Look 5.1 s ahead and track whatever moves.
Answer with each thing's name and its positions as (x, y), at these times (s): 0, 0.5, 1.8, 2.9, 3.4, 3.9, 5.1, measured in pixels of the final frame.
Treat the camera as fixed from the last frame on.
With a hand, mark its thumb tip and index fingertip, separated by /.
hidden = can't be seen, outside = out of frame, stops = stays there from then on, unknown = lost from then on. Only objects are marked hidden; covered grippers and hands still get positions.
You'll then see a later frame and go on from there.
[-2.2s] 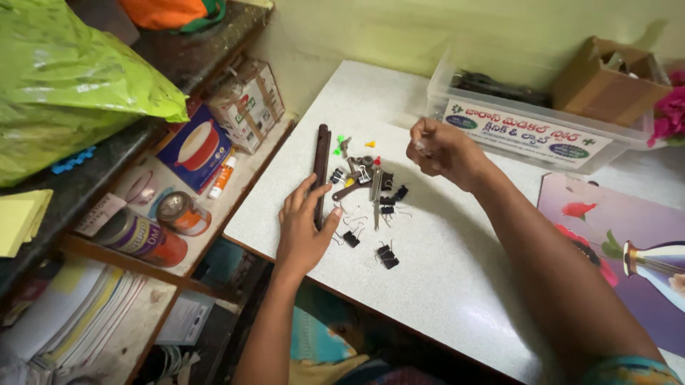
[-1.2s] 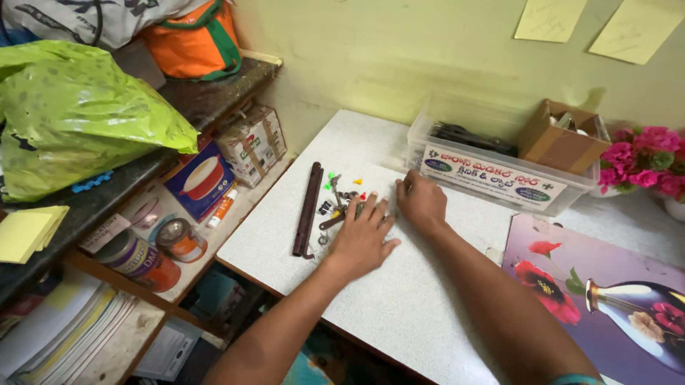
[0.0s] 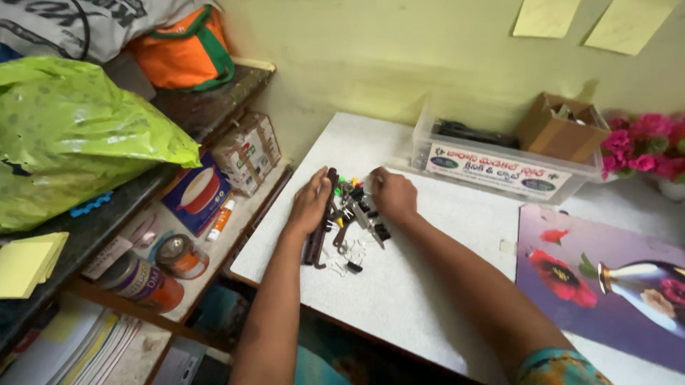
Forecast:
long dark brown bar: (321, 217) (320, 210) (316, 204) (321, 215) stops
left hand: (328, 180)/(325, 168) (341, 244)/(302, 208) (324, 194)/(303, 181) (295, 205)/(292, 193) (348, 246)/(315, 212) (417, 303)/(399, 257) (370, 271)/(417, 232)
right hand: (376, 181)/(373, 175) (400, 215)/(402, 209) (375, 263)/(390, 212) (360, 214)/(373, 190) (359, 245)/(373, 208) (422, 367)/(415, 300) (413, 335)/(389, 276)

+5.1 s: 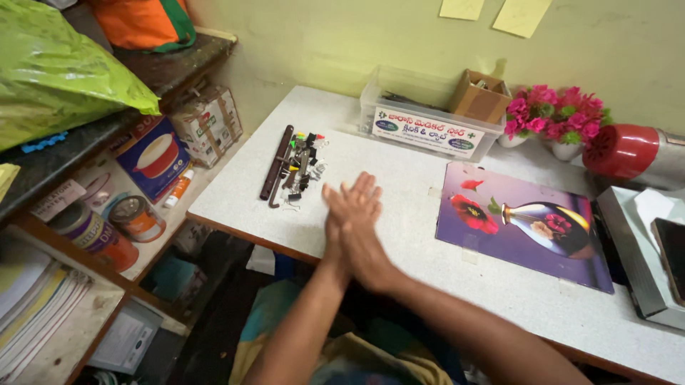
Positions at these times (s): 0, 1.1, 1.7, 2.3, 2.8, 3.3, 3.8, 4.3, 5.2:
clear plastic tub with label: (430, 121) (430, 121) (430, 121) (430, 121) (430, 121) (425, 120) (419, 127) (409, 123) (385, 135)
left hand: (317, 199)/(357, 169) (279, 175)/(235, 145) (284, 182)/(259, 160) (272, 176)/(258, 163) (267, 176)/(258, 166) (266, 179)/(262, 175) (281, 183)/(269, 175) (291, 186)/(271, 175) (351, 192)/(345, 173)
right hand: (345, 228)/(330, 194) (348, 195)/(353, 175) (303, 136)/(308, 128) (295, 140)/(298, 127) (372, 157)/(390, 130) (450, 135)/(443, 127) (445, 142)/(434, 131) (424, 133)/(415, 123) (449, 128)/(446, 115)

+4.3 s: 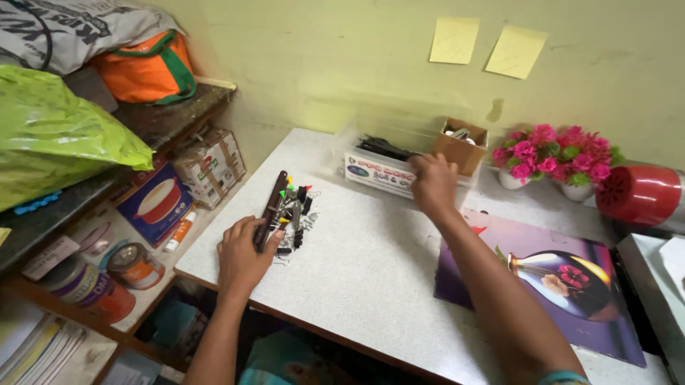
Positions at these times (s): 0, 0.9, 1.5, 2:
clear plastic tub with label: (402, 166) (375, 181) (383, 175) (391, 183)
silver nail clipper: hidden (417, 163) (426, 168) (415, 123)
left hand: (280, 235)/(261, 222) (338, 243)/(332, 223) (425, 177)/(417, 155) (420, 129)/(416, 121)
right hand: (420, 174)/(409, 164) (442, 173)/(437, 160) (437, 200)/(444, 176) (439, 201)/(448, 178)

